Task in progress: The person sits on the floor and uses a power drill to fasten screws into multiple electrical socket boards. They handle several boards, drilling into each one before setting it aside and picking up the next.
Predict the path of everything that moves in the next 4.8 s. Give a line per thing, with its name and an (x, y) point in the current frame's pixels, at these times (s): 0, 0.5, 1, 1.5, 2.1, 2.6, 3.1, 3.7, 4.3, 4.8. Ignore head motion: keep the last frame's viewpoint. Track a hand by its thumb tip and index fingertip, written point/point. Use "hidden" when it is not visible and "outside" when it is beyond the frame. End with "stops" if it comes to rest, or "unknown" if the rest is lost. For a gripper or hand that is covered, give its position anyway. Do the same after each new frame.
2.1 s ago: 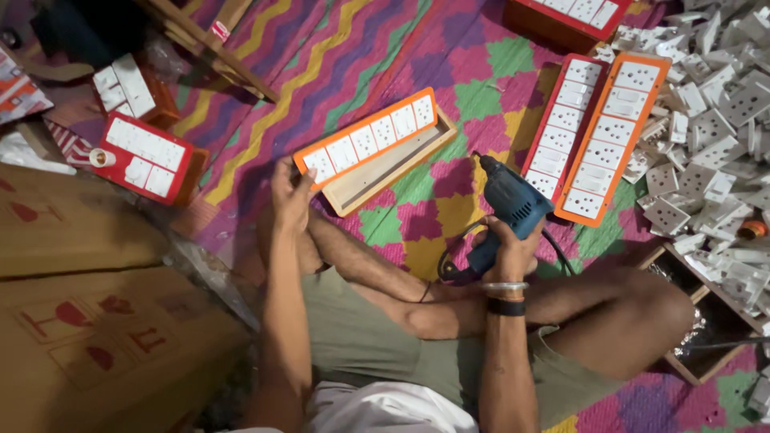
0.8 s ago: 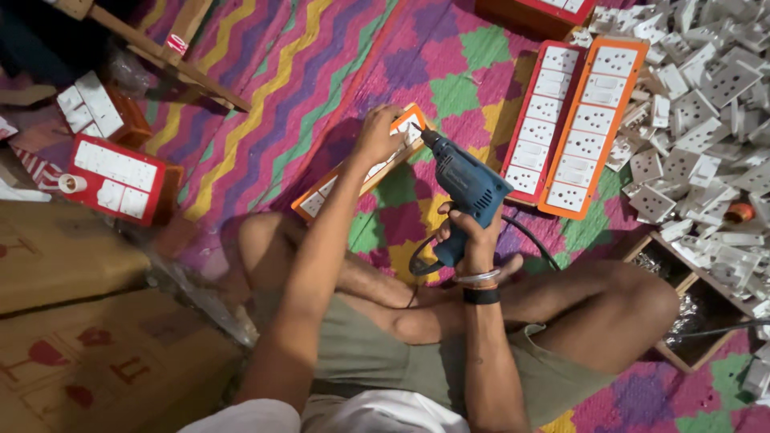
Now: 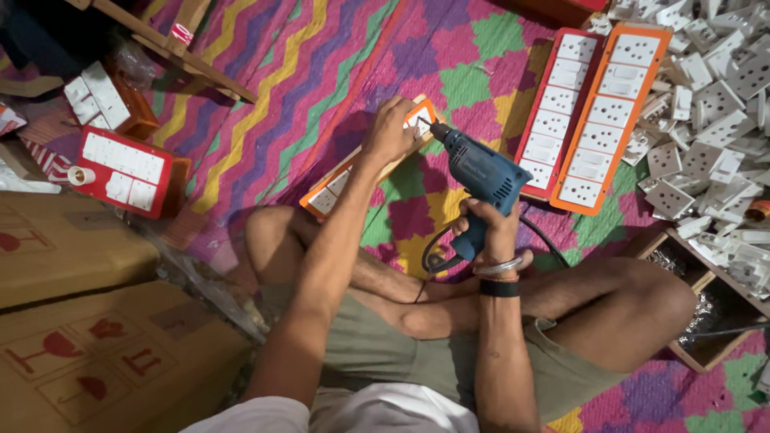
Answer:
blue power drill: (484, 178) (471, 193) (470, 193) (467, 199) (463, 193) (463, 194) (461, 196) (445, 205) (434, 211) (429, 211)
left hand: (412, 128)/(414, 109) (402, 138)/(400, 115) (401, 140)/(398, 119) (396, 140)/(396, 122) (396, 141)/(392, 124) (397, 144)/(390, 130) (387, 155)/(385, 128) (380, 158)/(375, 145) (366, 172)/(361, 154) (365, 168)/(362, 155)
right hand: (473, 202)/(485, 182) (463, 221)/(471, 195) (461, 220)/(472, 195) (457, 226)/(471, 197) (456, 223)/(461, 198) (453, 222)/(461, 197) (452, 228)/(459, 202) (439, 237)/(450, 208) (429, 247)/(440, 212) (423, 245)/(434, 208)

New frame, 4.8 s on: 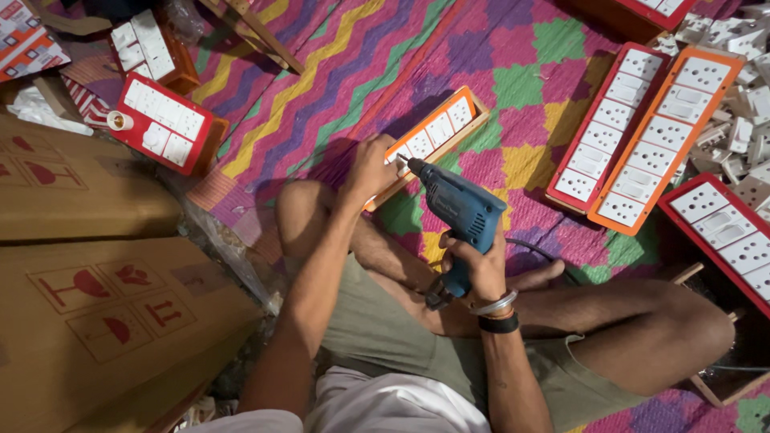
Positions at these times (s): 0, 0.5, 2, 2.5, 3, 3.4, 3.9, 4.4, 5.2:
blue power drill: (462, 209) (453, 211) (448, 210) (440, 206) (441, 204) (435, 203) (429, 214) (444, 210) (551, 199)
orange socket board with wooden box: (415, 149) (413, 144) (410, 142) (408, 136) (407, 133) (405, 135) (408, 137) (405, 143) (418, 137)
left hand: (398, 158)/(397, 145) (380, 170)/(381, 150) (372, 173)/(371, 155) (371, 171)/(366, 158) (373, 172)/(364, 159) (368, 178)/(363, 156) (361, 186)/(354, 169) (362, 181)/(359, 174) (384, 165)/(371, 153)
right hand: (451, 242)/(467, 207) (441, 245)/(457, 205) (431, 244)/(442, 208) (419, 243)/(433, 204) (421, 241)/(432, 203) (418, 242)/(431, 200) (412, 256)/(422, 214) (428, 246)/(435, 212) (531, 216)/(533, 204)

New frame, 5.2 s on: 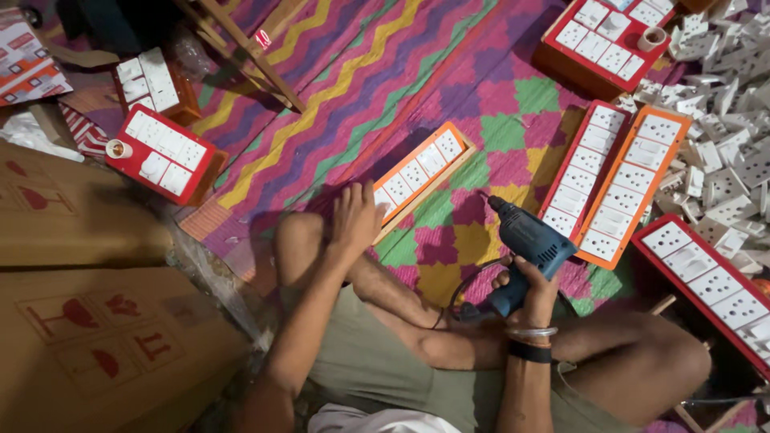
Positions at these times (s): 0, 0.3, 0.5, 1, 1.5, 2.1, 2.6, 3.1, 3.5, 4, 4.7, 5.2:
blue power drill: (531, 244) (535, 245) (539, 246) (530, 230) (513, 221) (522, 213) stops
orange socket board with wooden box: (414, 179) (416, 182) (412, 187) (412, 186) (404, 182) (420, 179) (430, 95) outside outside outside stops
orange socket board with switches: (633, 185) (633, 185) (633, 185) (633, 185) (633, 185) (633, 185) (633, 185) (633, 185) (633, 185) (633, 185) (655, 182) (670, 187)
left hand: (381, 202)/(368, 190) (377, 193)/(368, 190) (375, 197)/(366, 195) (384, 217)/(361, 197) (384, 234)/(356, 190) (408, 229)/(381, 189) (467, 158)/(462, 158) (489, 134)/(475, 108) (493, 132)/(480, 107) (488, 124)/(474, 104) (469, 171)/(458, 147) (417, 233)/(407, 212)
right hand: (519, 259)/(520, 248) (520, 262)/(523, 249) (524, 264)/(537, 249) (531, 252)/(520, 233) (499, 235)/(491, 237) (491, 251)/(534, 244) (450, 189)/(465, 185) outside outside outside (618, 209)/(699, 208) (624, 195)/(685, 201)

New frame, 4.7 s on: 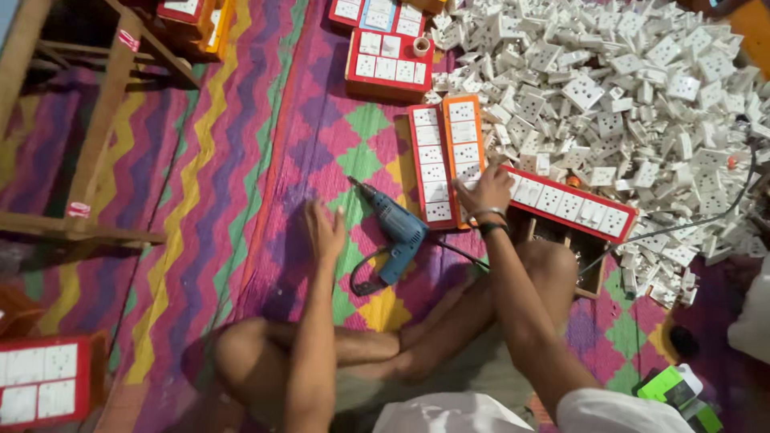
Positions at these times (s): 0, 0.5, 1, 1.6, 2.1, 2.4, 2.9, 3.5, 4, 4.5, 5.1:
blue power drill: (398, 226) (398, 226) (398, 226) (399, 229) (400, 239) (393, 240) (415, 234) (426, 231) (396, 242) stops
orange socket board with switches: (466, 154) (476, 153) (341, 236) (303, 238) (302, 252) (295, 250) (293, 241) (301, 226) (302, 238) stops
left hand: (341, 210)/(321, 196) (329, 285)/(311, 272) (333, 223)/(321, 214) (319, 227)/(297, 212) (327, 259)/(296, 222) (324, 255)/(292, 220) (320, 253)/(281, 218) (319, 232)/(296, 194) (325, 218)/(314, 203) (333, 204)/(330, 189) (329, 205)/(326, 190)
right hand: (456, 183)/(498, 158) (454, 172)/(489, 158) (359, 276)/(373, 238) (401, 261)/(401, 257) (409, 252)/(401, 249) (401, 252)/(393, 251) (409, 258)/(405, 246) (419, 259)/(420, 242) (398, 280)/(408, 253) (400, 277)/(405, 253) (394, 279)/(399, 255)

